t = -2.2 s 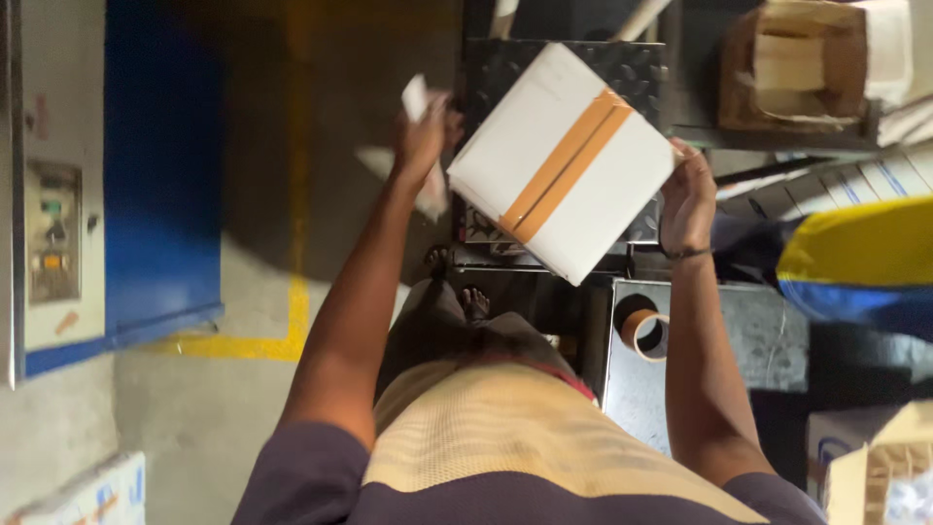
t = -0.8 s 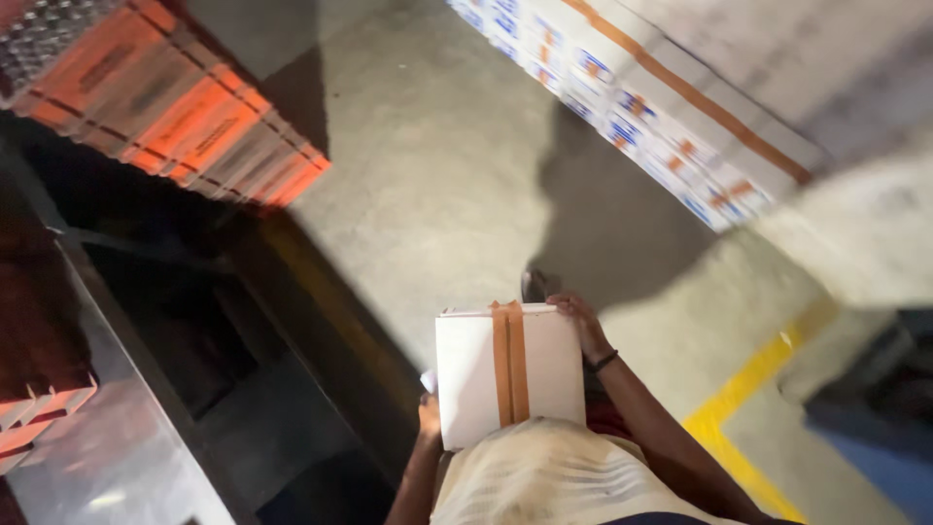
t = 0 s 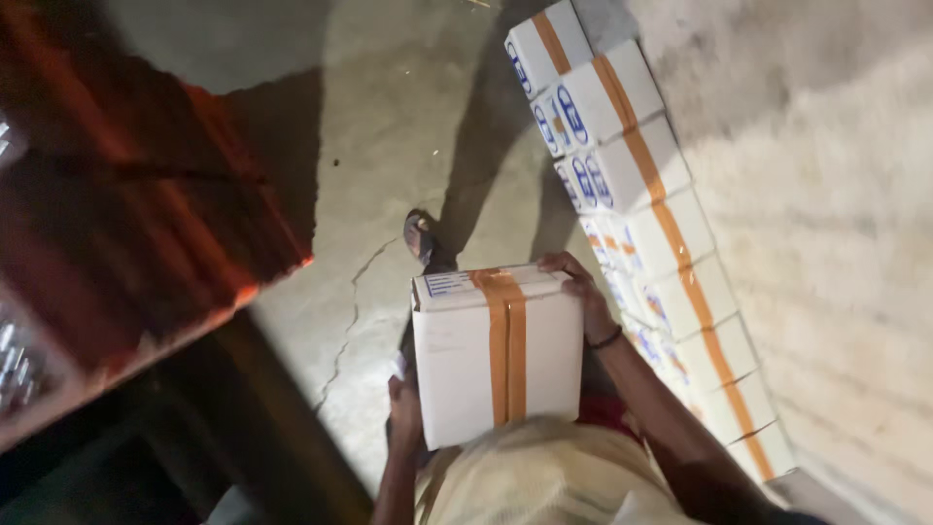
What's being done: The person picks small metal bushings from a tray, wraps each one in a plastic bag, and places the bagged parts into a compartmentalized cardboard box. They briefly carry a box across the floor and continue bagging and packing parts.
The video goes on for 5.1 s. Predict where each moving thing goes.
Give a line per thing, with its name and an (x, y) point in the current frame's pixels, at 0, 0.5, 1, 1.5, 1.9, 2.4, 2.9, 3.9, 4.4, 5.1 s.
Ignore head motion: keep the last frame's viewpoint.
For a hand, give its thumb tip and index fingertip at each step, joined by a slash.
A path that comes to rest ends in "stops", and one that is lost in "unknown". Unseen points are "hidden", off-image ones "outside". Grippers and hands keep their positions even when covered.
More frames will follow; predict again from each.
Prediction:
white taped carton: (499, 357) (447, 6) (516, 21) (516, 63) hidden hidden hidden hidden hidden hidden
bundle of plastic bags: (399, 367) (379, 102) (480, 83) (524, 385) outside hidden hidden outside outside outside
left hand: (407, 359)/(412, 360) (386, 77)/(393, 90) (522, 45)/(521, 26) (517, 357)/(520, 358) outside unknown
right hand: (562, 278)/(540, 264) (506, 19)/(487, 18) (553, 99)/(559, 98) (554, 162)/(557, 165) (443, 384)/(452, 377) outside outside outside outside outside

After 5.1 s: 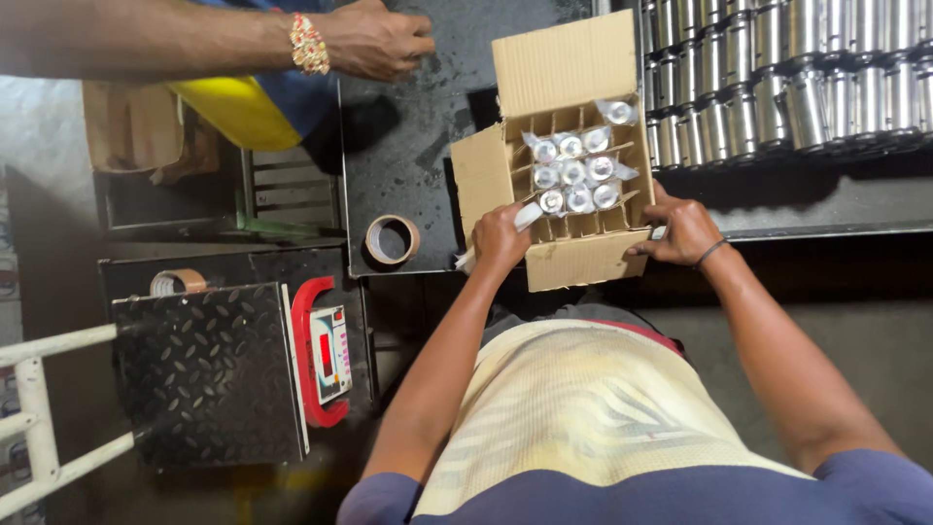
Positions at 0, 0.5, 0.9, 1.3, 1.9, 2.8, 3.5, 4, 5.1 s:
bundle of plastic bags: (499, 236) (480, 211) (514, 266) (559, 245) (570, 195) (513, 271) (508, 267) (532, 235) (524, 242)
clear plastic bag: hidden hidden hidden (560, 186) (594, 210) (563, 211) (548, 230) hidden hidden
metal bushing: hidden hidden hidden hidden hidden (578, 218) (548, 230) hidden hidden
clear plastic bag: hidden hidden hidden hidden hidden hidden hidden (592, 227) (569, 234)
left hand: (523, 224)/(522, 210) (506, 196)/(507, 187) (517, 219)/(525, 214) (554, 202)/(561, 191) (596, 198)/(582, 202) (526, 236)/(512, 216) (528, 239)/(518, 213) (557, 201)/(552, 201) (533, 205)/(540, 199)
right hand: (629, 255)/(644, 223) (626, 259)/(644, 227) (631, 215)/(628, 193) (583, 209)/(588, 202) (759, 155)/(816, 130) (599, 239)/(604, 204) (552, 230)/(568, 210) (605, 201)/(616, 192) (582, 213)/(569, 201)

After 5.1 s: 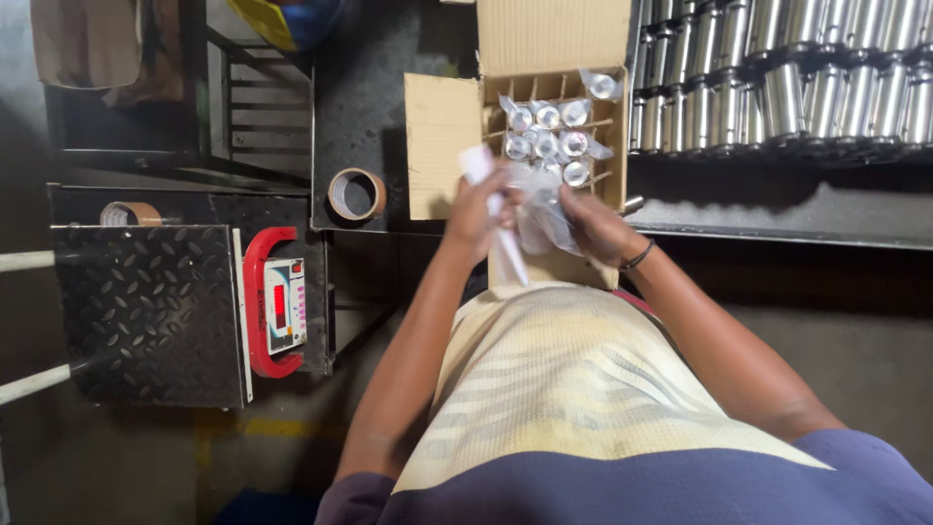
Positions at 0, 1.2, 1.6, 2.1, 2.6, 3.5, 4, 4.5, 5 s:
bundle of plastic bags: (494, 214) (466, 246) (506, 217) (510, 168) (574, 195) (497, 229) (500, 237) (526, 222) (512, 164)
clear plastic bag: (539, 211) hidden hidden hidden (494, 204) hidden hidden hidden hidden
metal bushing: (548, 216) hidden hidden hidden (494, 204) hidden hidden hidden hidden
clear plastic bag: hidden hidden (538, 154) (549, 171) (533, 150) (534, 195) (535, 197) (541, 199) (549, 202)
clear plastic bag: hidden hidden hidden hidden hidden hidden hidden (562, 182) (458, 194)
left hand: (507, 177)/(516, 172) (474, 210)/(480, 207) (511, 181)/(515, 179) (532, 178)/(523, 179) (567, 195)/(571, 178) (507, 203)/(519, 202) (507, 207)/(520, 204) (530, 183)/(538, 176) (542, 173)/(530, 184)
right hand: (557, 192)/(546, 178) (486, 188)/(492, 176) (544, 174)/(552, 182) (659, 158)/(696, 135) (596, 202)/(598, 182) (525, 203)/(553, 177) (533, 196)/(560, 174) (571, 182)/(578, 187) (693, 147)/(723, 113)

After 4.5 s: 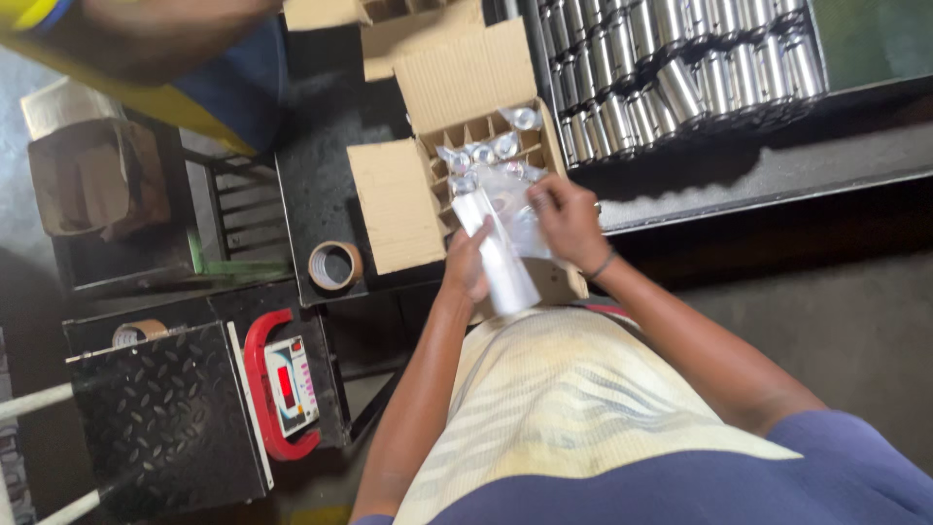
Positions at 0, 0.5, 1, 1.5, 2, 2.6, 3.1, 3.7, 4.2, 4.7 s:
bundle of plastic bags: (494, 252) (463, 204) (473, 208) (480, 207) (476, 238) (459, 270) (478, 238) (494, 238) (480, 194) (501, 248)
clear plastic bag: (515, 209) (420, 243) (507, 204) (510, 180) (520, 244) (498, 234) hidden hidden hidden hidden
metal bushing: hidden hidden hidden (538, 209) (531, 252) (498, 234) hidden hidden hidden hidden
clear plastic bag: hidden hidden hidden hidden hidden hidden hidden (532, 247) (518, 211) (508, 216)
metal bushing: hidden hidden hidden hidden hidden hidden hidden hidden (574, 161) (527, 214)
left hand: (488, 217)/(495, 208) (492, 206)/(484, 218) (490, 210)/(479, 218) (510, 213)/(509, 212) (484, 207)/(493, 210) (462, 234)/(468, 229) (490, 207)/(494, 190) (518, 220)/(513, 228) (500, 191)/(498, 203) (514, 219)/(520, 231)
right hand: (519, 207)/(529, 210) (616, 149)/(631, 115) (619, 149)/(653, 117) (578, 204)/(567, 215) (539, 227)/(527, 213) (509, 233)/(532, 211) (522, 200)/(526, 192) (552, 232)/(544, 188) (600, 160)/(588, 178) (545, 218)/(540, 199)

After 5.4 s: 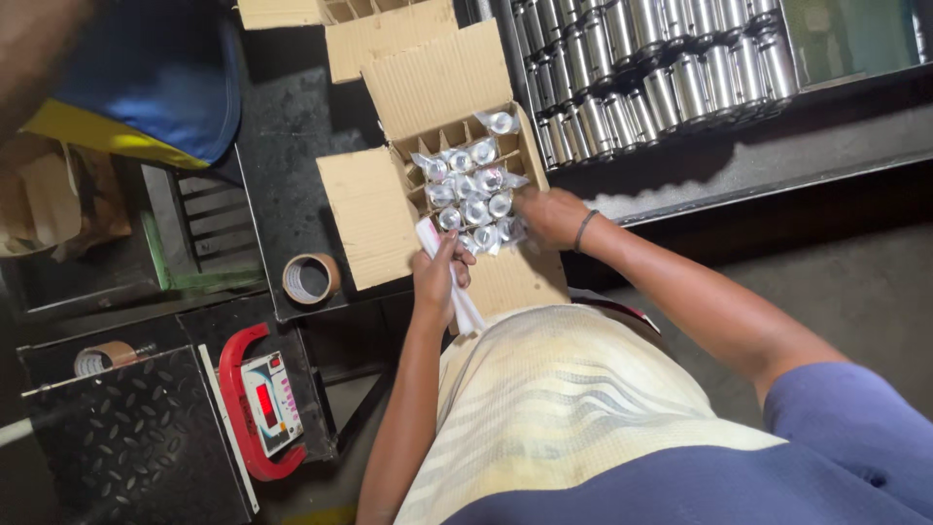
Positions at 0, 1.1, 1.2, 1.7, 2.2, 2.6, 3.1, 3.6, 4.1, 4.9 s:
bundle of plastic bags: (449, 277) (439, 216) (427, 216) (445, 218) (449, 272) (448, 278) (454, 247) (481, 211) (454, 216) (456, 274)
clear plastic bag: hidden (485, 208) (467, 207) (477, 192) (508, 202) hidden hidden hidden (524, 201) (524, 201)
metal bushing: hidden hidden hidden (507, 214) (511, 203) hidden hidden hidden (524, 201) (524, 201)
clear plastic bag: hidden hidden hidden hidden hidden hidden (478, 191) (511, 212) (485, 204) (508, 177)
metal bushing: hidden hidden hidden hidden hidden hidden hidden hidden (595, 131) (508, 177)
left hand: (450, 233)/(456, 245) (464, 222)/(459, 232) (451, 222)/(442, 234) (473, 211)/(478, 213) (442, 221)/(449, 235) (446, 242)/(456, 240) (460, 212)/(465, 202) (488, 211)/(485, 211) (473, 205)/(471, 214) (452, 227)/(460, 240)
right hand: (531, 236)/(522, 211) (528, 207)/(532, 171) (566, 167)/(580, 150) (538, 220)/(533, 214) (515, 214)/(514, 198) (517, 197)/(512, 183) (501, 207)/(503, 204) (528, 230)/(528, 202) (591, 153)/(605, 166) (517, 188)/(509, 166)

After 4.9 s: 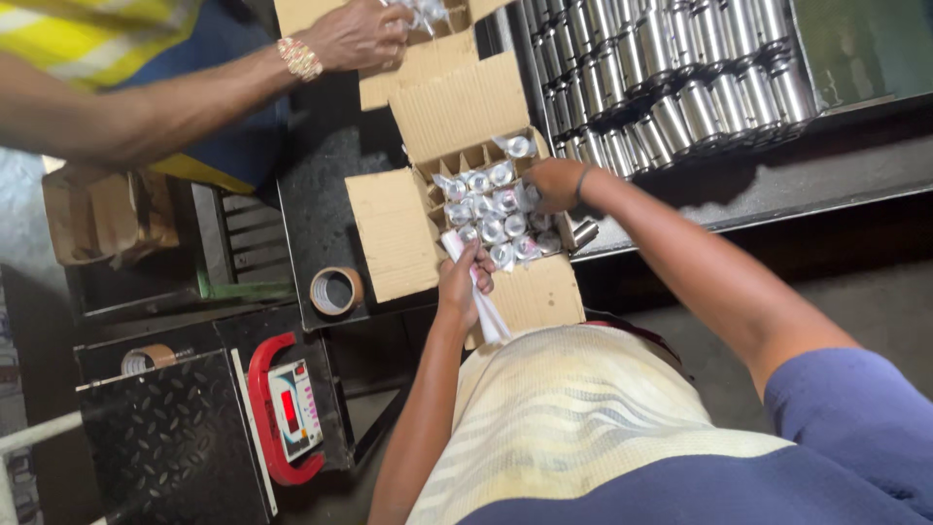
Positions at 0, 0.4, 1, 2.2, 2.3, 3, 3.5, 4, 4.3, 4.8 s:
bundle of plastic bags: (475, 287) (486, 285) (521, 259) (509, 217) (510, 216) (480, 287) (505, 265) (511, 233) (489, 229) (508, 256)
clear plastic bag: hidden hidden (513, 213) (544, 215) (544, 214) (564, 133) (528, 167) stops
metal bushing: hidden hidden hidden (692, 111) (657, 133) (574, 142) (528, 167) stops
clear plastic bag: hidden hidden hidden hidden hidden hidden hidden (543, 234) (524, 227) (507, 228)
metal bushing: hidden hidden hidden hidden hidden hidden hidden (674, 126) (667, 126) (524, 230)
left hand: (472, 242)/(479, 255) (485, 252)/(489, 244) (503, 219)/(509, 202) (528, 216)/(521, 221) (528, 211)/(520, 218) (476, 243)/(482, 246) (492, 236)/(496, 220) (517, 236)/(517, 234) (504, 231)/(503, 234) (513, 240)/(517, 229)
right hand: (536, 206)/(529, 185) (515, 225)/(518, 201) (534, 210)/(536, 205) (683, 131)/(704, 139) (669, 148)/(673, 169) (564, 180)/(572, 158) (518, 243)/(525, 232) (566, 234)/(566, 194) (662, 150)/(691, 145) (544, 225)/(531, 222)

